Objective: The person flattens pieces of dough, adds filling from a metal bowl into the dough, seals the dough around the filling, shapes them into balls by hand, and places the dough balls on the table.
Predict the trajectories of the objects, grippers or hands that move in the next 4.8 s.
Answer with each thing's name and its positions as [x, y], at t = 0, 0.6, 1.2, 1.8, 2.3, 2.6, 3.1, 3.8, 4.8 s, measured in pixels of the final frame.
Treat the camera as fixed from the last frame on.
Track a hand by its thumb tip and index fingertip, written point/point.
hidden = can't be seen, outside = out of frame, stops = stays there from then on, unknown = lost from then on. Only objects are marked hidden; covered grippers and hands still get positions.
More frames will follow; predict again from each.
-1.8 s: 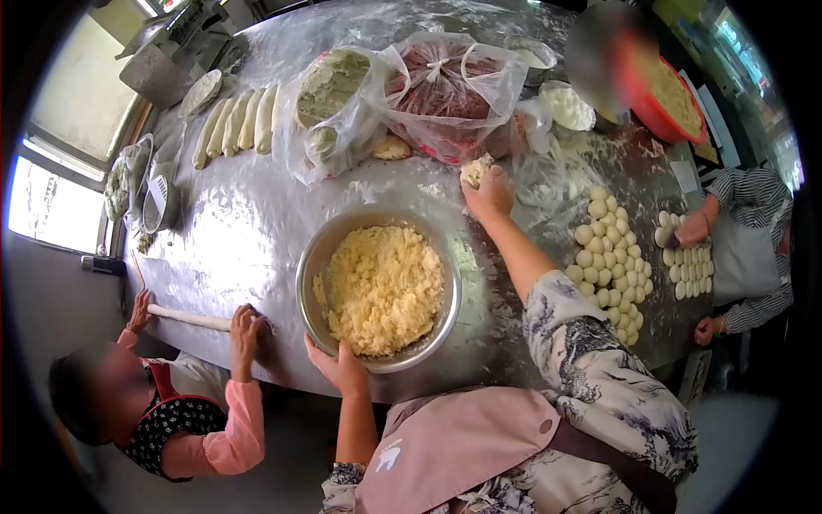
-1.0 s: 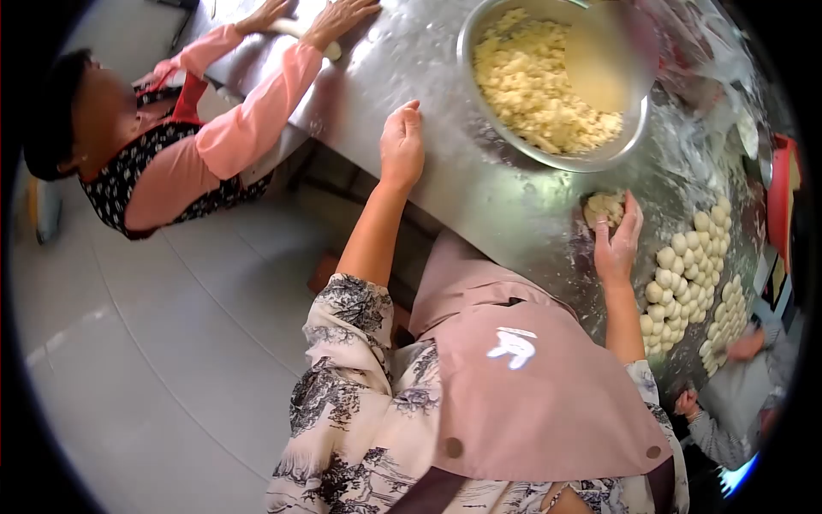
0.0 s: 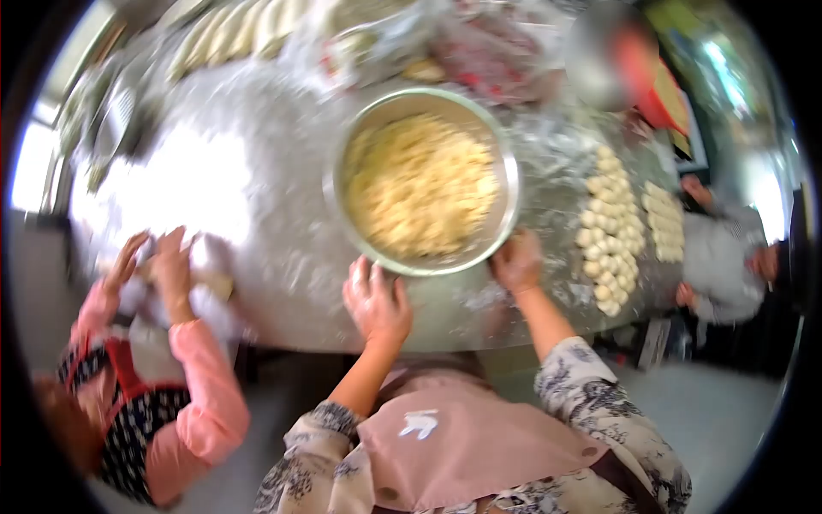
left hand: [397, 283]/[379, 265] [412, 293]/[393, 268] [411, 293]/[398, 269] [413, 291]/[397, 272] [415, 291]/[399, 274] [418, 298]/[402, 277] [280, 372]/[286, 361] [239, 274]/[242, 264] [309, 322]/[305, 305]
right hand: [497, 246]/[504, 236] [510, 246]/[516, 239] [510, 250]/[519, 253] [527, 268]/[566, 244] [501, 266]/[524, 243] [494, 262]/[515, 234] [567, 375]/[560, 365] [491, 392]/[494, 391] [489, 343]/[492, 342]

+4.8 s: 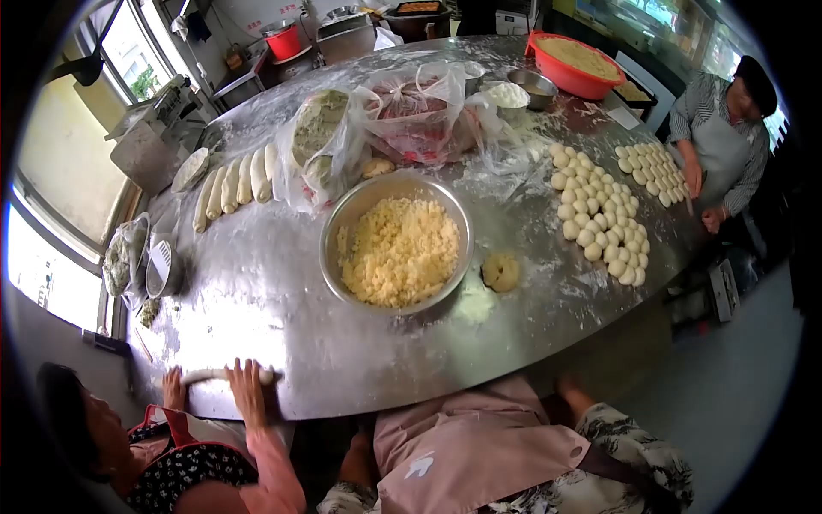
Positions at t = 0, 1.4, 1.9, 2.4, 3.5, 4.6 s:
large lump of dough: [501, 271] [501, 271] [501, 271] [502, 287] [506, 306] hidden
left hand: [346, 393]/[341, 381] [341, 417]/[347, 423] [448, 347]/[443, 342] [509, 301]/[502, 264] [509, 323]/[505, 300] [511, 329]/[511, 301]
right hand: [554, 381]/[558, 379] [582, 348]/[584, 345] [520, 253]/[531, 243] [499, 295]/[500, 269] [504, 259]/[512, 266] [494, 255]/[507, 262]

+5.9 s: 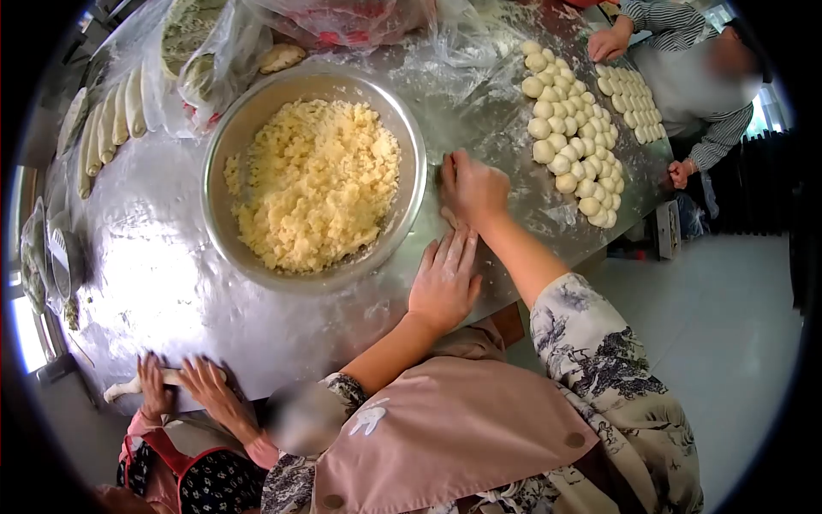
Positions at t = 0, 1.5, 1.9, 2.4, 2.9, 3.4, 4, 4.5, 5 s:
large lump of dough: [451, 216] [461, 184] [460, 198] [496, 181] [462, 166] [467, 244] [467, 245] [459, 243] [463, 233]
left hand: [478, 278]/[472, 234] [480, 276]/[468, 232] [477, 281]/[464, 240] [477, 274]/[468, 234] [471, 275]/[447, 230] [465, 295]/[469, 270] stops
right hand: [448, 159]/[458, 166] [438, 113]/[448, 118] [451, 148]/[454, 155] [442, 138]/[449, 136] [433, 124]/[443, 126] [494, 181]/[485, 175] [465, 200]/[477, 211] [448, 174]/[460, 181] [446, 171]/[455, 178]

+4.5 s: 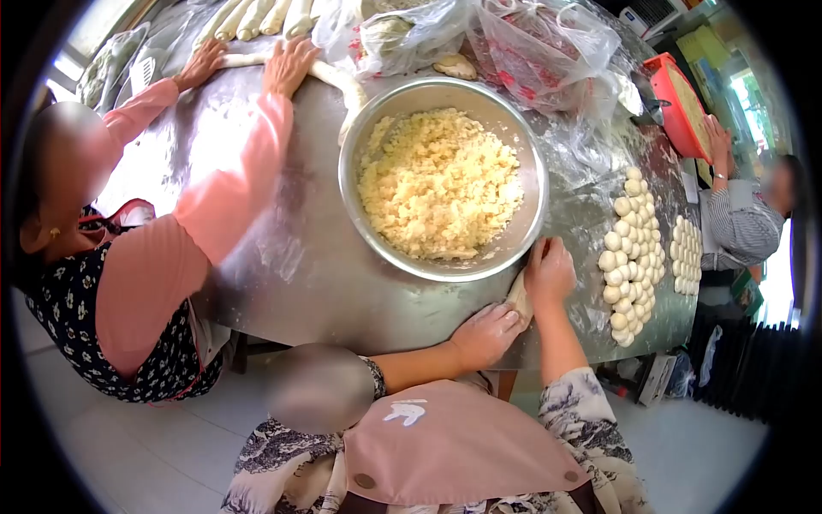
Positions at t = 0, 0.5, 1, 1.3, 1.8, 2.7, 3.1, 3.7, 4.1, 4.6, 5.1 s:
large lump of dough: [520, 298] [526, 296] [516, 293] [528, 286] [517, 299] [525, 286] [519, 296] [533, 269] [521, 274] [524, 292] [508, 323]
left hand: [510, 338]/[522, 321] [507, 339]/[519, 322] [509, 337]/[523, 316] [513, 337]/[526, 316] [506, 341]/[519, 320] [510, 338]/[523, 308] [511, 340]/[523, 313] [516, 339]/[528, 304] [508, 330]/[521, 293] [505, 327]/[514, 290] [506, 332]/[511, 290]
right hand: [542, 240]/[546, 250] [542, 237]/[541, 246] [535, 243]/[538, 246] [553, 213]/[555, 215] [527, 275]/[532, 279] [540, 226]/[541, 234] [534, 264]/[537, 270] [553, 208]/[554, 213] [543, 226]/[544, 226] [546, 283]/[550, 274] [521, 303]/[526, 297]

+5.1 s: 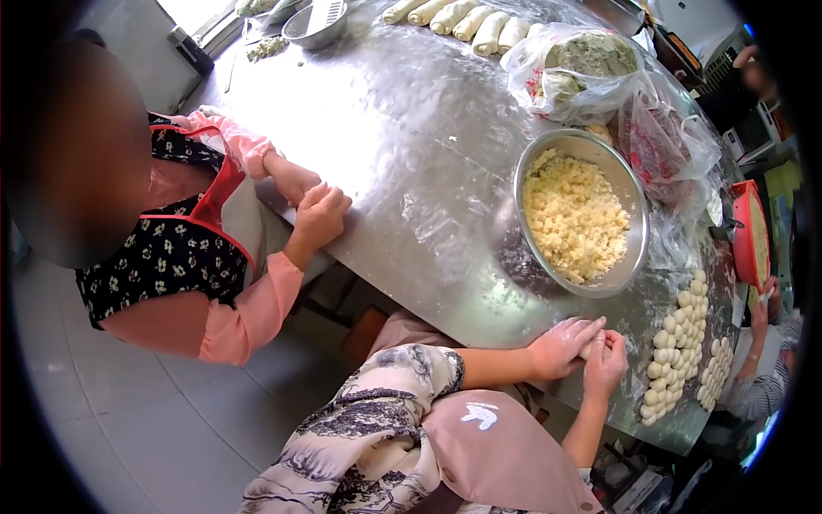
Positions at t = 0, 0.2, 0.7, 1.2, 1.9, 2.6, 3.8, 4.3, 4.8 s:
large lump of dough: [590, 347] [586, 351] [575, 345] [586, 353] [591, 353] [594, 349] [659, 208] stops
small piece of dough: hidden hidden hidden hidden [434, 189] [434, 189] [434, 189] [434, 189] [470, 205]
left hand: [582, 357]/[602, 319] [578, 358]/[591, 333] [584, 356]/[586, 336] [580, 365]/[589, 343] [583, 364]/[586, 348] [581, 352]/[596, 332] [584, 348]/[595, 332] [507, 304]/[510, 290] [486, 206]/[480, 193]
right hand: [603, 335]/[607, 333] [604, 337]/[611, 328] [595, 321]/[585, 327] [619, 324]/[598, 335] [624, 320]/[611, 334] [601, 350]/[608, 341] [602, 325]/[602, 325] [611, 352]/[620, 348] [584, 261]/[603, 241]

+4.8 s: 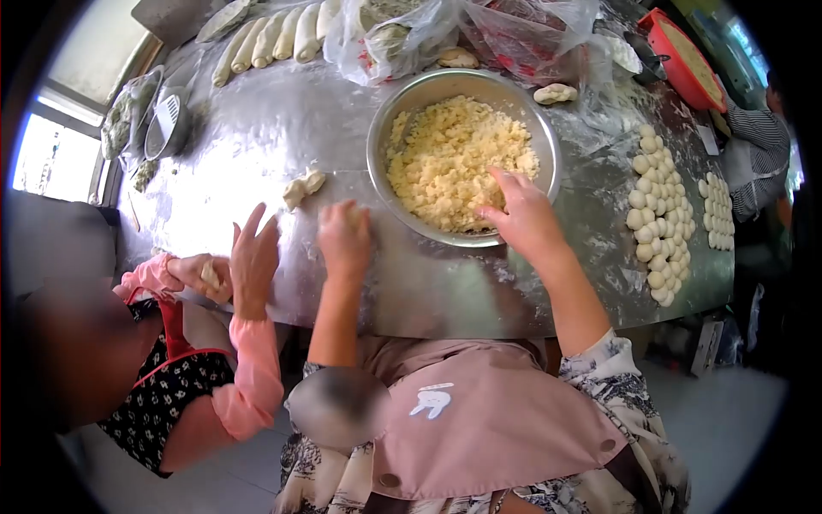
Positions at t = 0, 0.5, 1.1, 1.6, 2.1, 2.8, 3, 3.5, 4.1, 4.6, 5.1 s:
small piece of dough: [352, 216] hidden hidden [421, 232] [469, 204] [467, 196] [460, 194] [449, 197] [465, 205] [453, 201] [455, 198]
left hand: [362, 211]/[350, 203] [409, 246]/[406, 238] [412, 269]/[393, 239] [414, 212]/[427, 202] [451, 182]/[479, 180] [462, 177]/[474, 172] [452, 174]/[463, 167] [452, 185]/[456, 173] [467, 186]/[474, 179] [446, 183]/[459, 178] [458, 187]/[463, 174]
right hand: [481, 208]/[494, 174] [461, 223]/[469, 202] [462, 222]/[469, 205] [483, 207]/[481, 198] [479, 205]/[475, 183] [483, 195]/[482, 179] [501, 183]/[503, 177] [494, 200]/[491, 193] [479, 206]/[482, 193] [499, 179]/[496, 162] [473, 209]/[478, 194]

